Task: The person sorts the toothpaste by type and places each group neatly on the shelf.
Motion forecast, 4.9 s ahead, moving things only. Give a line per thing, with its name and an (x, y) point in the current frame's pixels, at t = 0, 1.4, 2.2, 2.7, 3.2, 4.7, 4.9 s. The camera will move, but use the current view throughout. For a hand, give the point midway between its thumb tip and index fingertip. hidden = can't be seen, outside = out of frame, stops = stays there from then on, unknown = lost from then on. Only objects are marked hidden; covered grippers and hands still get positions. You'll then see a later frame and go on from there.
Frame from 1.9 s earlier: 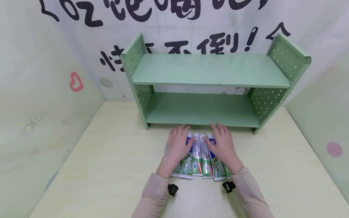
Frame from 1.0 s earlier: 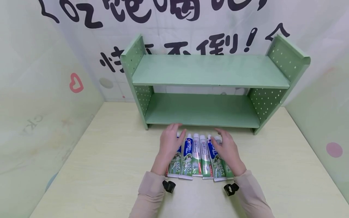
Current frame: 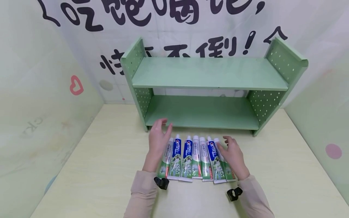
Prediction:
left hand: (164, 122) (139, 114) (133, 111) (134, 111) stops
right hand: (214, 140) (215, 146) (215, 149) (214, 151) (215, 151) (214, 154) (214, 154)

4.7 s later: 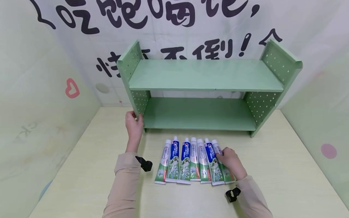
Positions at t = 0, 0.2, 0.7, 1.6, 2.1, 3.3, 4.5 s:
white and green toothpaste tube: (222, 163) (222, 163) (222, 162) (223, 154) (226, 145) (227, 128) (226, 119)
right hand: (212, 156) (212, 156) (213, 156) (215, 147) (217, 139) (219, 123) (221, 115)

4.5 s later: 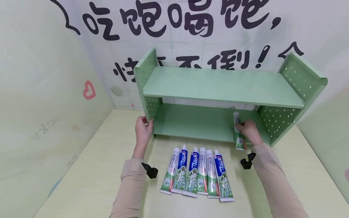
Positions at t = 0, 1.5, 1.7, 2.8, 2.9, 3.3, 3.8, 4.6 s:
white and green toothpaste tube: (239, 131) (236, 125) stops
right hand: (233, 127) (230, 121) (231, 121) (231, 116) (231, 116) (228, 116) (224, 117) (220, 131)

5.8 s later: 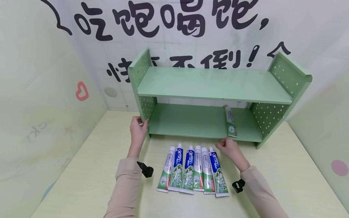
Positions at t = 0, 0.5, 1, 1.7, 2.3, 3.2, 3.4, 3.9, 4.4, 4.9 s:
blue and green Crest toothpaste tube: (217, 172) (217, 172) (217, 172) (217, 172) (217, 172) (217, 172) (218, 170) (220, 166) (223, 159) (228, 156)
right hand: (213, 146) (211, 148) (211, 152) (208, 161) (207, 165) (208, 165) (209, 163) (211, 158) (213, 152) (216, 147)

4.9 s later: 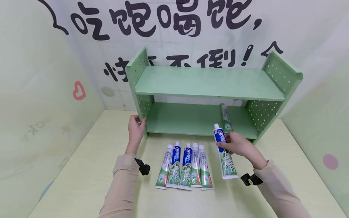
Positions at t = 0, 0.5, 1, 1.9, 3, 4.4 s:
blue and green Crest toothpaste tube: (225, 152) (231, 146) (234, 142) (240, 119) (242, 92) (243, 83)
right hand: (213, 143) (220, 136) (223, 131) (229, 110) (230, 86) (232, 81)

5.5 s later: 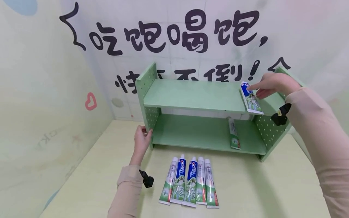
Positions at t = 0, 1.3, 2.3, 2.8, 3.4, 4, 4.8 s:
right hand: (244, 92) (224, 108) (211, 137) (208, 146) (208, 157) (207, 168) (204, 179)

